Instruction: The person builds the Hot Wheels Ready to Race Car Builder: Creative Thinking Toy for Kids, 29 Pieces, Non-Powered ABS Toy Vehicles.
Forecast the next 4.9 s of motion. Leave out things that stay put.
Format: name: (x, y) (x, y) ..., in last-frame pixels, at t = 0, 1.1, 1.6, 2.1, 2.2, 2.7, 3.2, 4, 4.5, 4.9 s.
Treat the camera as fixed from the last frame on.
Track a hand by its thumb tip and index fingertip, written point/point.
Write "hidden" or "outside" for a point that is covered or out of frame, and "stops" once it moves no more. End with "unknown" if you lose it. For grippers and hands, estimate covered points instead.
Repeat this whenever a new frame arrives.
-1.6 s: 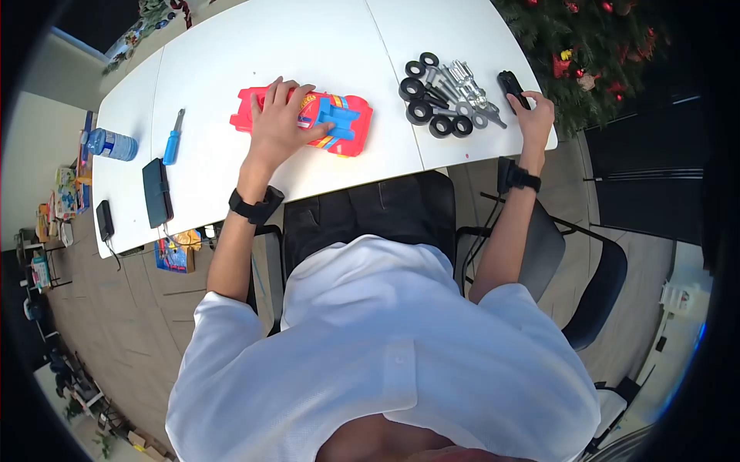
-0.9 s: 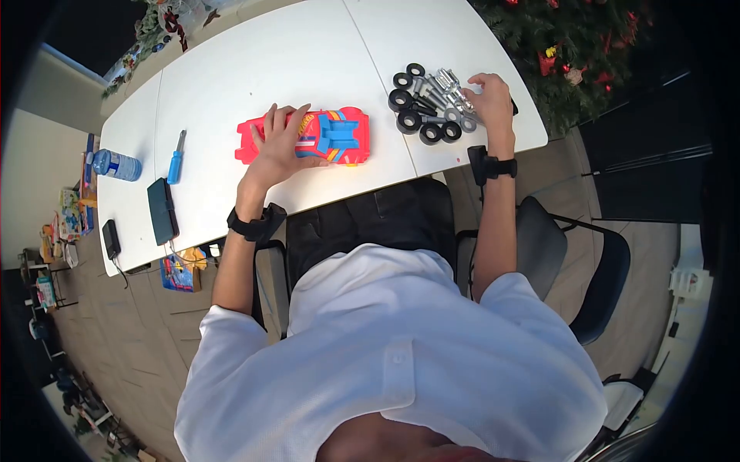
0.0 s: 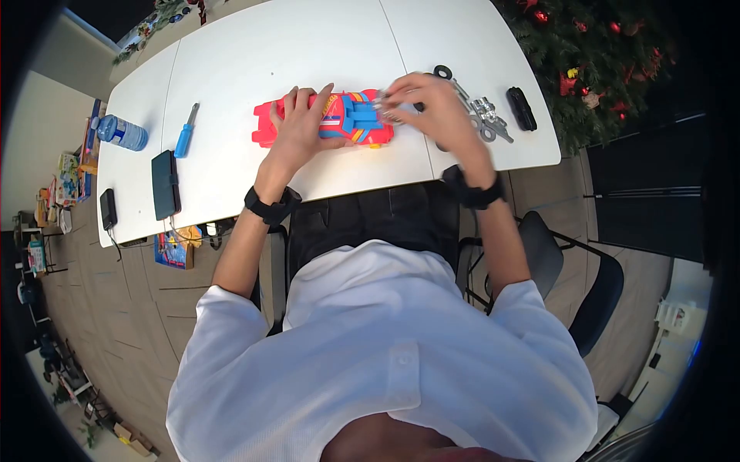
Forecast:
red toy car body: (325, 120) (329, 124) (336, 120) (321, 129) (321, 129) (324, 127) (340, 122) (351, 119) stops
chrome engine block with two holes: (482, 109) (482, 109) (483, 100) (333, 100) (317, 108) (282, 115) (288, 114) hidden hidden hidden
left hand: (351, 146)/(331, 87) (345, 143)/(333, 90) (348, 145)/(333, 91) (351, 134)/(354, 100) (326, 129)/(332, 102) (281, 128)/(284, 98) (284, 130)/(301, 101) (324, 142)/(341, 93) (322, 146)/(339, 93) (326, 139)/(338, 91)
right hand: (396, 110)/(390, 99) (392, 101)/(393, 99) (484, 101)/(490, 95) (324, 117)/(335, 92) (316, 119)/(321, 97) (328, 125)/(326, 103) (356, 135)/(358, 109) (463, 107)/(471, 96) (475, 94)/(481, 92) (477, 88)/(479, 83)

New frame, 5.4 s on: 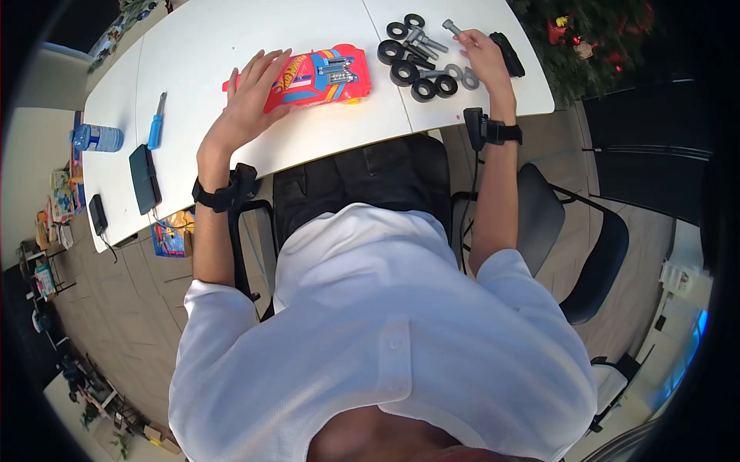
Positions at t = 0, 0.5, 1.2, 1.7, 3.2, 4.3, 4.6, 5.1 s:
red toy car body: (299, 81) (273, 90) (277, 87) (281, 87) (294, 85) (297, 82) (298, 82) (300, 90)
short gray toy screw: (452, 28) (250, 61) (240, 79) (247, 76) hidden hidden (291, 39) (291, 39)
short gray toy screw: (437, 41) (437, 41) (437, 41) (437, 41) (438, 41) (240, 95) (245, 89) (249, 77)
left hand: (287, 101)/(289, 52) (262, 60)/(254, 46) (253, 74)/(259, 62) (241, 70)/(243, 62) (246, 60)/(256, 51) (241, 74)/(245, 69) (250, 86)/(244, 81) (263, 79)/(256, 63)
right hand: (458, 32)/(454, 32) (301, 71)/(313, 35) (304, 83)/(313, 45) (303, 85)/(311, 47) (449, 46)/(449, 38) unknown

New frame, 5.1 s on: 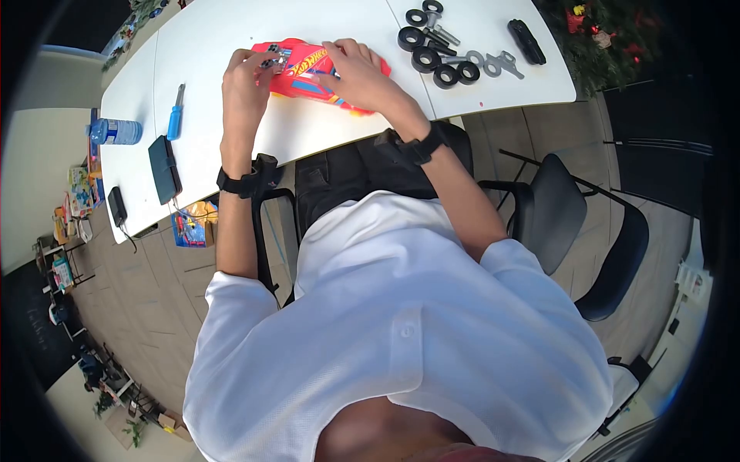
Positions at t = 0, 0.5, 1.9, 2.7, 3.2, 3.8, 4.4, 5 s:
short gray toy screw: (268, 64) (297, 32) stops
large black toy wheel: (410, 38) (405, 39) (348, 31) (347, 33) (347, 33) (347, 33) hidden hidden
large black toy wheel: (425, 59) (425, 59) (425, 59) (417, 58) (309, 57) (277, 55) (286, 58) hidden
left hand: (283, 67)/(275, 51) (313, 83)/(308, 42) (311, 97)/(303, 42) (313, 97)/(309, 45) (317, 73)/(315, 54) (276, 58)/(271, 56) (296, 48)/(283, 44) (304, 56)/(302, 36)
right hand: (315, 74)/(326, 45) (408, 40)/(405, 32) (350, 32)/(344, 26) (421, 64)/(417, 38) (310, 64)/(319, 40) (341, 75)/(348, 63) (336, 90)/(343, 19) (427, 48)/(428, 26)

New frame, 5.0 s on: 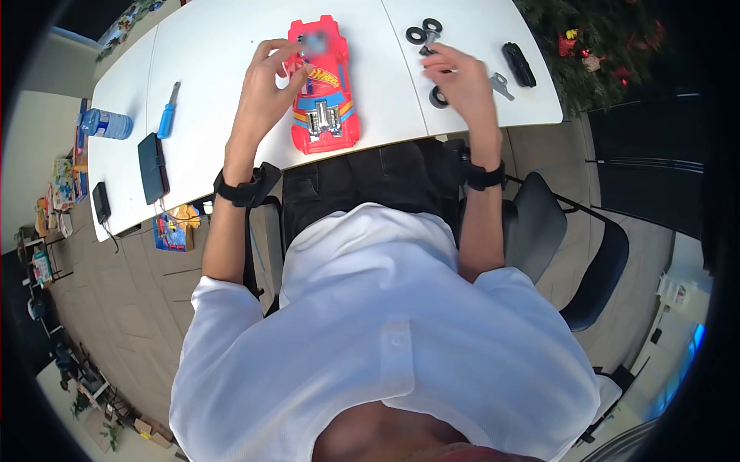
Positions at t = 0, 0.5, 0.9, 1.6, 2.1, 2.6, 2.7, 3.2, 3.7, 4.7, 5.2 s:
small black toy tire: (416, 36) (416, 36) (416, 36) (415, 35) (396, 40) (354, 49) (349, 50) stops
small black toy tire: (432, 25) (432, 25) (432, 25) (432, 25) (432, 25) (432, 25) (432, 25) (432, 25) (426, 22) (269, 54) (279, 63)
left hand: (307, 66)/(307, 45) (334, 111)/(346, 88) (334, 110)/(347, 86) (336, 110)/(347, 88) (333, 110)/(343, 89) (333, 107)/(345, 88) (333, 106)/(344, 87) (332, 114)/(341, 89) (334, 108)/(341, 92) (267, 60)/(258, 58) (278, 66)/(274, 70)
right hand: (426, 67)/(428, 46) (486, 90)/(486, 80) (480, 94)/(484, 88) (424, 34)/(423, 24) (400, 35)/(390, 32) (350, 40)/(353, 34) (349, 44)/(347, 35) (348, 56)/(344, 41) (413, 39)/(417, 33) (334, 50)/(317, 42) (342, 56)/(340, 38)

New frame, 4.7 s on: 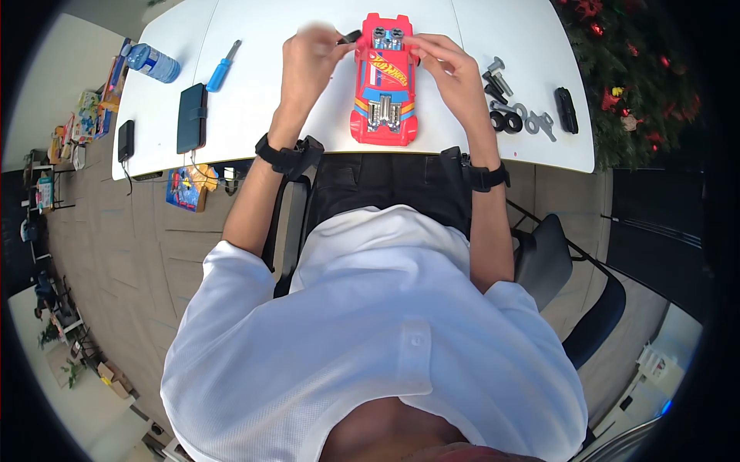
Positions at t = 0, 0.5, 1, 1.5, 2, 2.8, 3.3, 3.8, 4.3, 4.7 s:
small black toy tire: (350, 37) (351, 49) stops
long black toy bolt: (496, 94) (496, 94) (496, 94) (496, 94) (496, 94) (496, 94) (485, 86) (428, 57) (424, 57) (425, 65)
left hand: (346, 42)/(337, 37) (350, 51)/(345, 54) (350, 54)/(351, 53) (348, 58)/(343, 50) (349, 55)/(348, 44) (355, 68)/(345, 32) (353, 72)/(345, 34) (356, 72)/(358, 30) (360, 74)/(361, 29) (360, 74)/(363, 33)
right hand: (418, 52)/(404, 40) (418, 60)/(417, 42) (400, 70)/(415, 42) (500, 74)/(506, 63) (419, 85)/(428, 59) (506, 91)/(502, 81) (487, 89)/(485, 78) (435, 60)/(433, 50) (434, 60)/(431, 56) (433, 52)/(428, 41)

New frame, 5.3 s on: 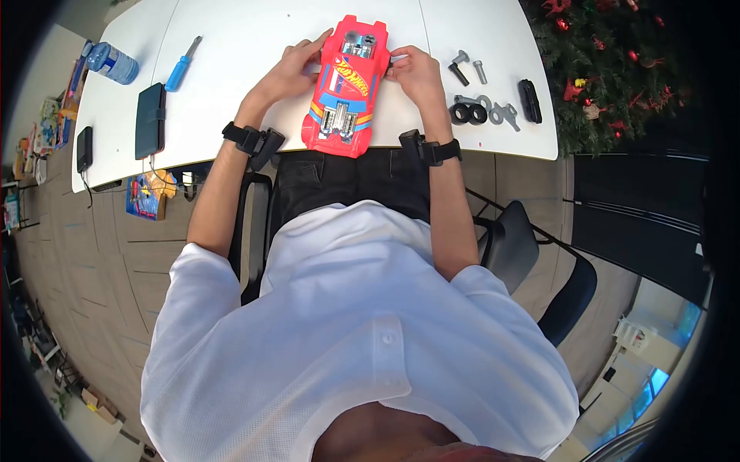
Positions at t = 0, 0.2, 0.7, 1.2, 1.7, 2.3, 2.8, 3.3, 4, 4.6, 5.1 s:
long black toy bolt: (458, 74) (458, 74) (458, 74) (458, 74) (456, 72) (348, 52) (314, 49) (315, 52) stops
light gray toy screw: (480, 72) (480, 72) (480, 72) (486, 83) (483, 87) stops
left hand: (324, 70)/(333, 28) (327, 72)/(334, 27) (324, 71)/(332, 29) (324, 72)/(327, 34) (324, 73)/(328, 33) (336, 38)/(346, 31) (311, 40)/(313, 40) (314, 43)/(317, 42) (307, 44)/(309, 38) (311, 48)/(315, 43) (313, 49)/(313, 41)
right hand: (388, 68)/(391, 53) (391, 64)/(389, 61) (412, 56)/(410, 49) (486, 83)/(485, 81) (457, 78)/(462, 71) (349, 59)/(354, 45) (344, 70)/(372, 29) stops

